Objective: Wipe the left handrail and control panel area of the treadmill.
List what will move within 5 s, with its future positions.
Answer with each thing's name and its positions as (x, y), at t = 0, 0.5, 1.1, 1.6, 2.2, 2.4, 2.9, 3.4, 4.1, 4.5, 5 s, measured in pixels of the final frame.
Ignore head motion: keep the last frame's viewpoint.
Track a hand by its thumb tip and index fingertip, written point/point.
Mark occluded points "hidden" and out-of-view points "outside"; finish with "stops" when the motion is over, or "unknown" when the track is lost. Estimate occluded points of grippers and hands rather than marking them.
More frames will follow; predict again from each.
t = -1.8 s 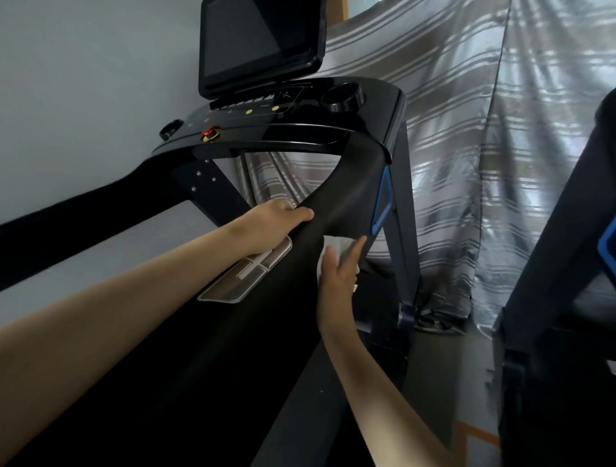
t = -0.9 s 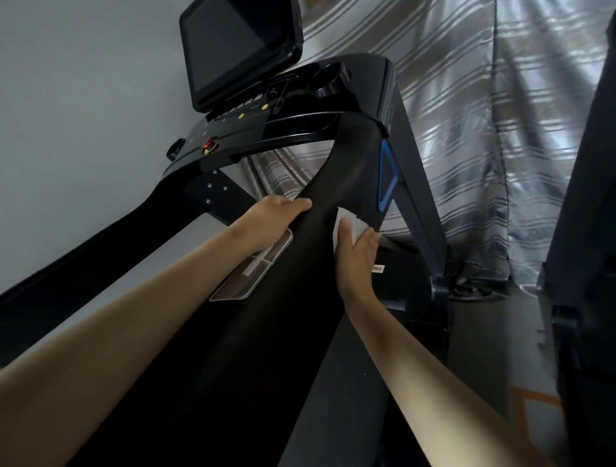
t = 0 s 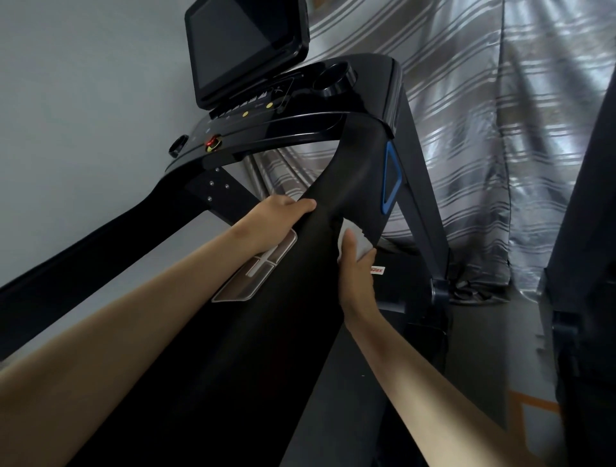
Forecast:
white cleaning wipe: (355, 240) (350, 246) (317, 204) (313, 196) (315, 189) (309, 194) (296, 211) (279, 222) (279, 228) (276, 228) (269, 235)
left hand: (313, 200)/(309, 225) (314, 198)/(301, 219) (282, 212)/(295, 219) (278, 211)/(282, 206) (283, 210)/(286, 229) (266, 231)/(271, 239) (261, 230)/(264, 233) (251, 251)/(266, 268) (263, 253)/(266, 274) (262, 254)/(264, 273) (263, 257)/(258, 285)
right hand: (349, 230)/(368, 241) (340, 236)/(365, 241) (291, 203)/(281, 193) (294, 196)/(287, 186) (290, 198)/(285, 190) (288, 201)/(278, 195) (274, 215)/(264, 218) (260, 228)/(251, 233) (256, 230)/(250, 236) (254, 233)/(248, 237) (244, 244)/(243, 244)

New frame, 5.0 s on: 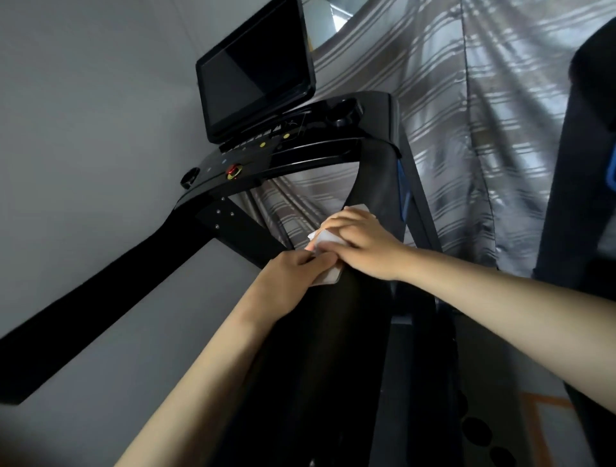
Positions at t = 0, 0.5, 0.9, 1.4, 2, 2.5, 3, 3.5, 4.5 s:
white cleaning wipe: (334, 235) (332, 240) (335, 240) (340, 238) (349, 250) (358, 245) (347, 245) (351, 239) (372, 268)
left hand: (332, 253)/(327, 279) (322, 250)/(322, 266) (309, 266)/(307, 246) (340, 265)/(313, 276) (313, 264)/(304, 245) (330, 256)/(310, 271) (327, 260)/(306, 273) (324, 258)/(305, 274) (331, 255)/(312, 272)
right hand: (321, 241)/(304, 247) (322, 242)/(301, 253) (328, 243)/(304, 253) (330, 242)/(302, 252) (338, 255)/(318, 235) (350, 256)/(343, 223) (345, 248)/(343, 230) (336, 247)/(343, 216) (361, 267)/(378, 240)

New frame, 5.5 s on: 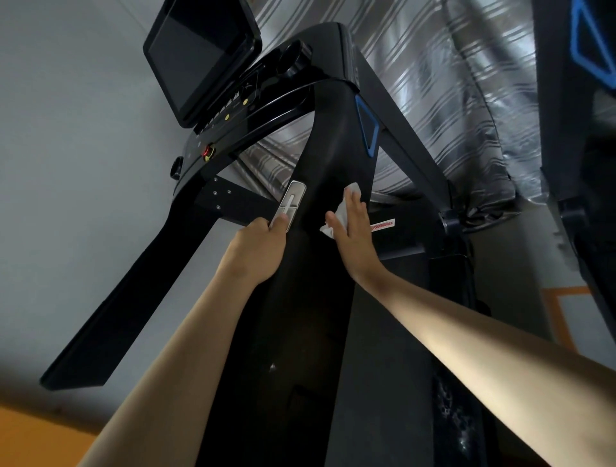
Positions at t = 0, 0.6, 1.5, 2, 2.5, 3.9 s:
white cleaning wipe: (342, 212) (344, 239) (341, 266) (279, 253) (281, 242) (259, 273)
left hand: (281, 211)/(277, 234) (277, 214)/(279, 228) (283, 212)/(277, 230) (285, 233)/(276, 234) (263, 232)/(268, 238) (243, 293)/(258, 306)
right hand: (325, 213)/(347, 189) (328, 237)/(355, 217) (326, 256)/(358, 242) (266, 259)/(282, 216) (281, 239)/(266, 228) (257, 265)/(233, 266)

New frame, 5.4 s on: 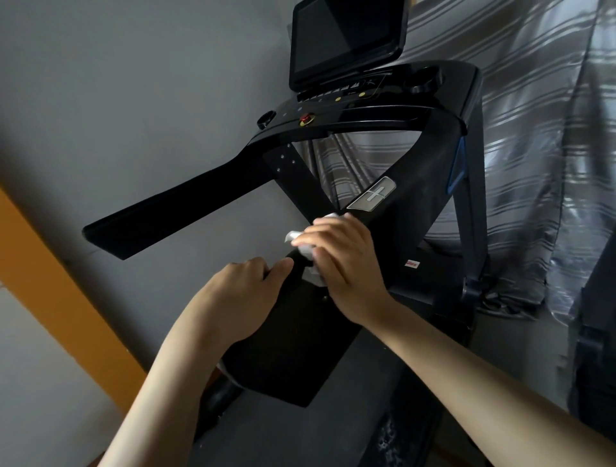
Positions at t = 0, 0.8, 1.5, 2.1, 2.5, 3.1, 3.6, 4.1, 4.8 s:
white cleaning wipe: (311, 247) (330, 265) (327, 270) (321, 260) (317, 254) (346, 221) (309, 272) (335, 298) (347, 319)
left hand: (288, 260)/(275, 270) (285, 257)/(273, 274) (289, 253)/(275, 284) (288, 254)/(265, 283) (286, 255)/(264, 287) (289, 253)/(276, 288) (279, 258)/(268, 286) (313, 287)/(276, 280) (313, 292)/(274, 279)
right hand: (320, 239)/(298, 238) (326, 278)/(320, 238) (324, 282)/(322, 237) unknown

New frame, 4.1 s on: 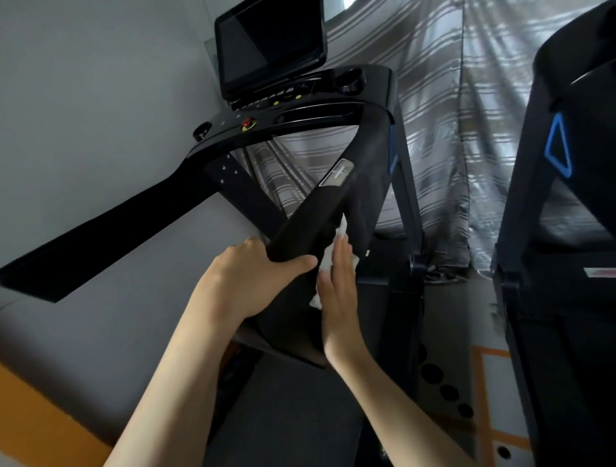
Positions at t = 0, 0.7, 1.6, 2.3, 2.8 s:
white cleaning wipe: (332, 262) (341, 286) (316, 346) (303, 267) (277, 257)
left hand: (312, 253)/(270, 260) (314, 257)/(268, 259) (313, 254)/(270, 267) (282, 236)/(273, 269) (226, 241)/(270, 242)
right hand: (320, 267)/(340, 234) (338, 272)/(357, 272) (320, 309)/(305, 321) (283, 269)/(319, 233) (263, 262)/(254, 246)

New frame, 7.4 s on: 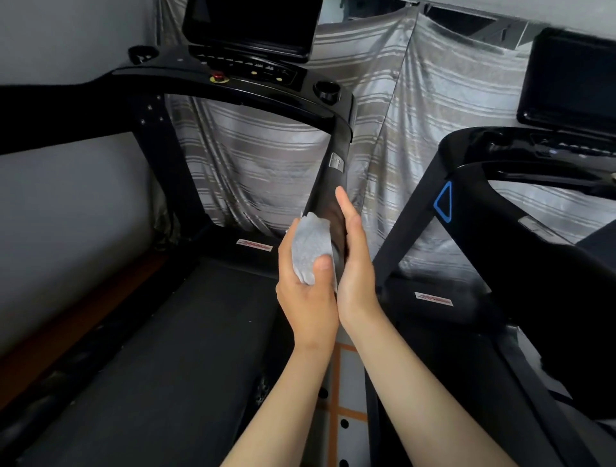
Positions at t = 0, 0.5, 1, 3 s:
white cleaning wipe: hidden (313, 279) (309, 293) hidden

